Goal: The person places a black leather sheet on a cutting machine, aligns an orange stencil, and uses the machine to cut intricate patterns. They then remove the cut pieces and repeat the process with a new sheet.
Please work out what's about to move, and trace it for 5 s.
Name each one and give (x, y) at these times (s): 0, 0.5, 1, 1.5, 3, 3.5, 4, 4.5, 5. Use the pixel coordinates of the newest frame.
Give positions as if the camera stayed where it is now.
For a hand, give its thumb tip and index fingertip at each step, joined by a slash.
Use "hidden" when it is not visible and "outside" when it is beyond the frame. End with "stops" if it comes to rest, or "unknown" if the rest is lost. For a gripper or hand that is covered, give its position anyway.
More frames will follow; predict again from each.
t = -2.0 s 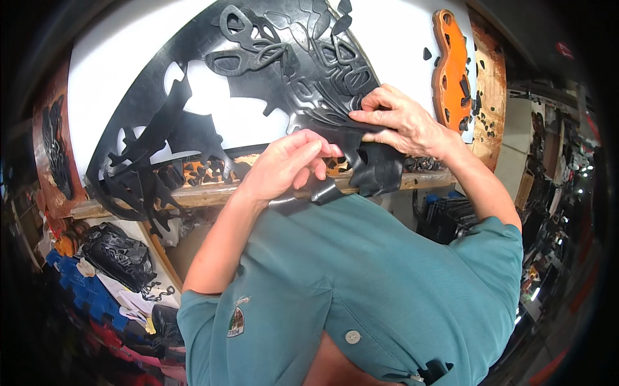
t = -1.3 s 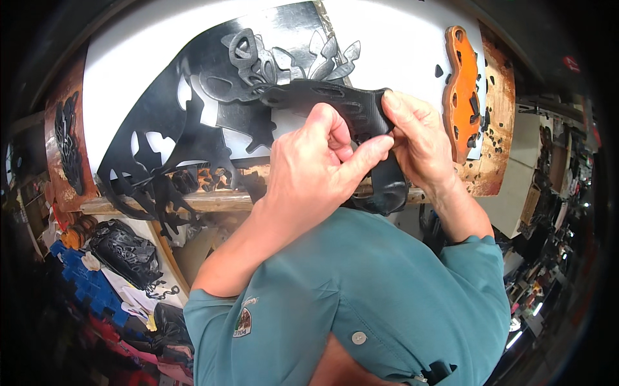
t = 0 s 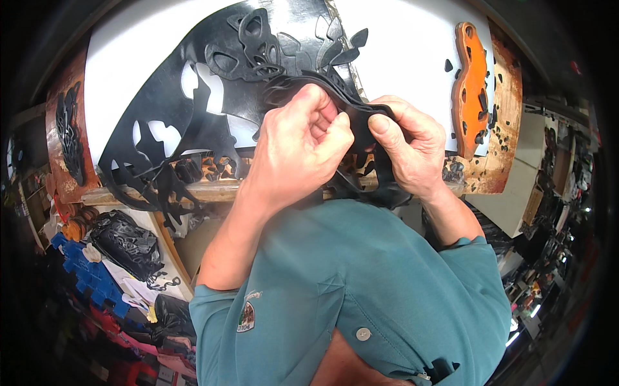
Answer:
bunch of black leather cut-out pieces: (314, 79) (318, 81) (321, 84) (527, 54) (54, 133) (67, 132) (67, 132) hidden hidden
perforated black leather sheet: (174, 116) (174, 116) (174, 116) (174, 116) (216, 107) (215, 109) (251, 84) (280, 112) (303, 136)
left hand: (344, 119)/(328, 123) (341, 112)/(325, 122) (323, 120)/(318, 123) (269, 132)/(264, 128) (46, 149)/(57, 141) (65, 159)/(67, 160) (128, 139)/(116, 135) (188, 124)/(176, 110) (232, 157)/(230, 146)
right hand: (369, 121)/(358, 110) (371, 115)/(359, 107) (380, 102)/(368, 96) (569, 82)/(563, 74) (274, 73)/(261, 54) (273, 62)/(263, 43) (253, 49)/(255, 4) (315, 104)/(337, 61) (362, 141)/(379, 145)

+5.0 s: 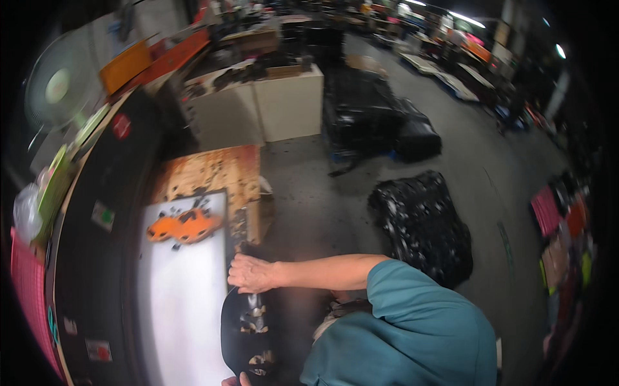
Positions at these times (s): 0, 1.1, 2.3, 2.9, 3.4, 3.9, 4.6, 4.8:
perforated black leather sheet: (248, 328) (346, 258) (388, 197) (399, 194) (413, 138) (430, 110) (410, 151) (408, 153)
left hand: (243, 373)/(246, 373) (345, 224)/(334, 228) (410, 142)/(402, 142) (420, 127)/(415, 123) (436, 67)/(430, 64) unknown
right hand: (241, 292)/(239, 282) (434, 228)/(434, 228) (478, 183)/(479, 187) (494, 171)/(497, 175) (495, 118)/(494, 119) (514, 105)/(513, 102) (494, 122)/(495, 124) (490, 120)/(492, 123)

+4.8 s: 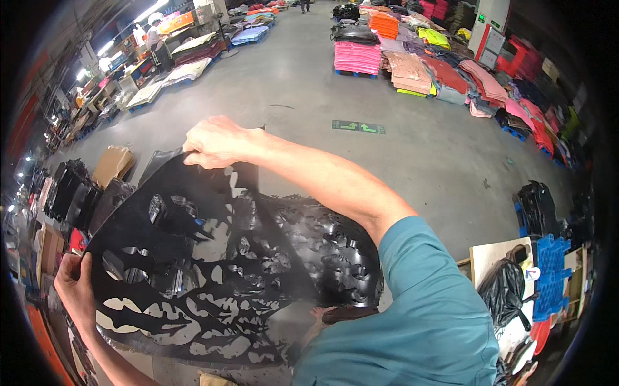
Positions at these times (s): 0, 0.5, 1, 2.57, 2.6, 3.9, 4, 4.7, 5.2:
perforated black leather sheet: (198, 261) (191, 235) (257, 215) stops
uncut black leather sheet: (108, 203) (108, 203) (108, 203) (108, 203) (108, 203) (108, 203) (108, 203) (95, 211) (102, 220)
left hand: (83, 255)/(82, 267) (130, 291)/(131, 304) (323, 315)/(316, 311) (174, 330)/(184, 318) (185, 322)/(196, 312) (78, 247)/(81, 245) (116, 264)/(120, 265) (138, 284)/(136, 289) (142, 287)/(139, 298)
right hand: (190, 163)/(200, 157) (224, 120)/(222, 115) (377, 262)/(375, 261) (276, 303)/(278, 303) (274, 300)/(275, 301) (216, 274)/(220, 273) (208, 275)/(213, 273) (154, 226)/(156, 213) (151, 221)/(160, 217)

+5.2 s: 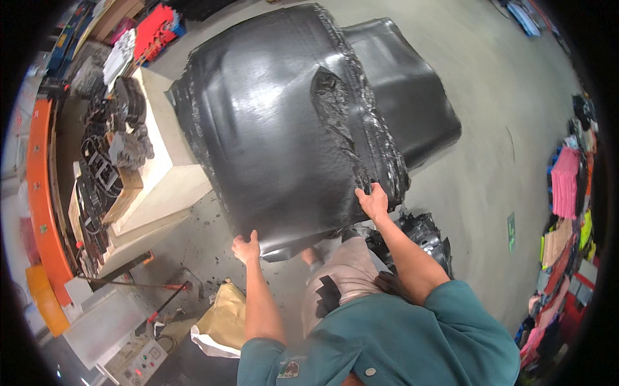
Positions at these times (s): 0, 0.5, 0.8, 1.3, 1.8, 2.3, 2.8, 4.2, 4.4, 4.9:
uncut black leather sheet: (276, 140) (256, 151) (247, 150) (238, 142) (236, 150) (184, 183) (214, 324) (309, 336) (338, 343) (354, 362)
left hand: (255, 232)/(237, 235) (250, 227)/(242, 233) (265, 228)/(247, 223) (274, 231)/(251, 218) (274, 170)/(269, 180) (240, 231)/(238, 247) (265, 355)/(251, 361) (217, 356)/(212, 343) (249, 339)/(240, 322) (305, 324)/(288, 293)
right hand: (358, 187)/(370, 186) (300, 183)/(309, 192) (262, 196)/(277, 203) (262, 232)/(272, 230) (289, 230)/(291, 227) (274, 276)/(272, 271) (282, 376)/(277, 365) (445, 297)/(437, 288) (460, 324)/(456, 316) (461, 372)/(465, 366)

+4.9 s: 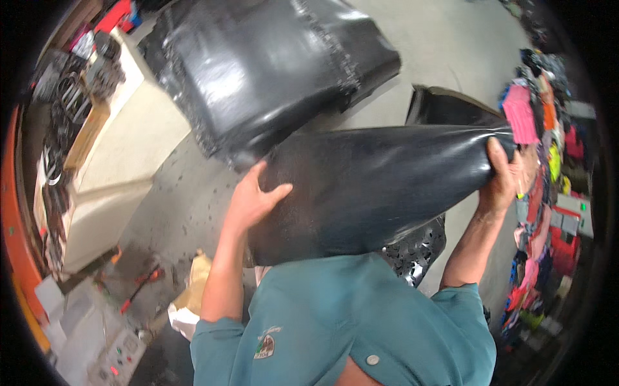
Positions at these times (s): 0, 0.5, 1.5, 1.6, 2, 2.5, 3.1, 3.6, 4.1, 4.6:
uncut black leather sheet: (368, 188) (393, 200) (388, 306) (388, 313) (376, 338) (358, 344) (368, 316) (389, 349) (370, 376) outside
left hand: (288, 187)/(262, 163) (334, 205)/(333, 182) (397, 309)/(426, 294) (392, 324)/(426, 320) (391, 346)/(397, 338) (402, 365)/(399, 352) (422, 359)/(417, 346) (452, 335)/(453, 332) (433, 370)/(430, 368) outside
right hand: (494, 139)/(492, 133) (492, 199)/(488, 201) (415, 346)/(417, 344) (403, 353)/(406, 351) (397, 372)/(401, 375) (423, 373)/(434, 374) (361, 348)/(359, 342) outside outside outside

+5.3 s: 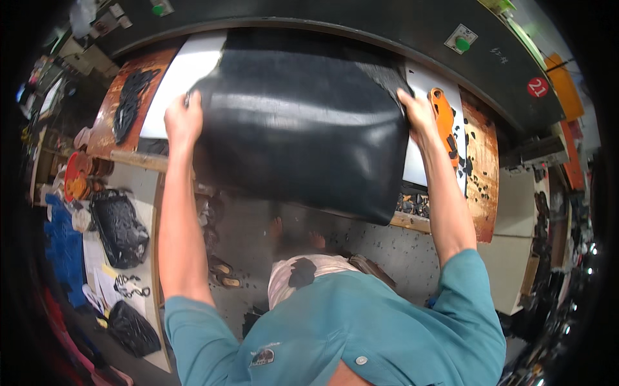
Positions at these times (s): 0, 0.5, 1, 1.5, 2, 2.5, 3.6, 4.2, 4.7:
strip of thin dark plastic film: hidden (376, 102) (391, 114) (462, 122) (468, 112) (462, 125) (468, 118) stops
left hand: (199, 91)/(190, 95) (262, 143)/(259, 112) (276, 137)/(276, 103) (341, 157)/(350, 127) (332, 163)/(345, 133) (327, 179)/(340, 148) (322, 189)/(331, 151) (353, 116)/(355, 90) (348, 110)/(354, 88)
right hand: (394, 93)/(392, 95) (390, 135)/(391, 138) (408, 111)/(405, 120) (486, 97)/(485, 98) (496, 126)/(495, 131) (482, 149)/(485, 143) (422, 83)/(425, 83) (423, 166)/(456, 150) (462, 170)/(464, 164)

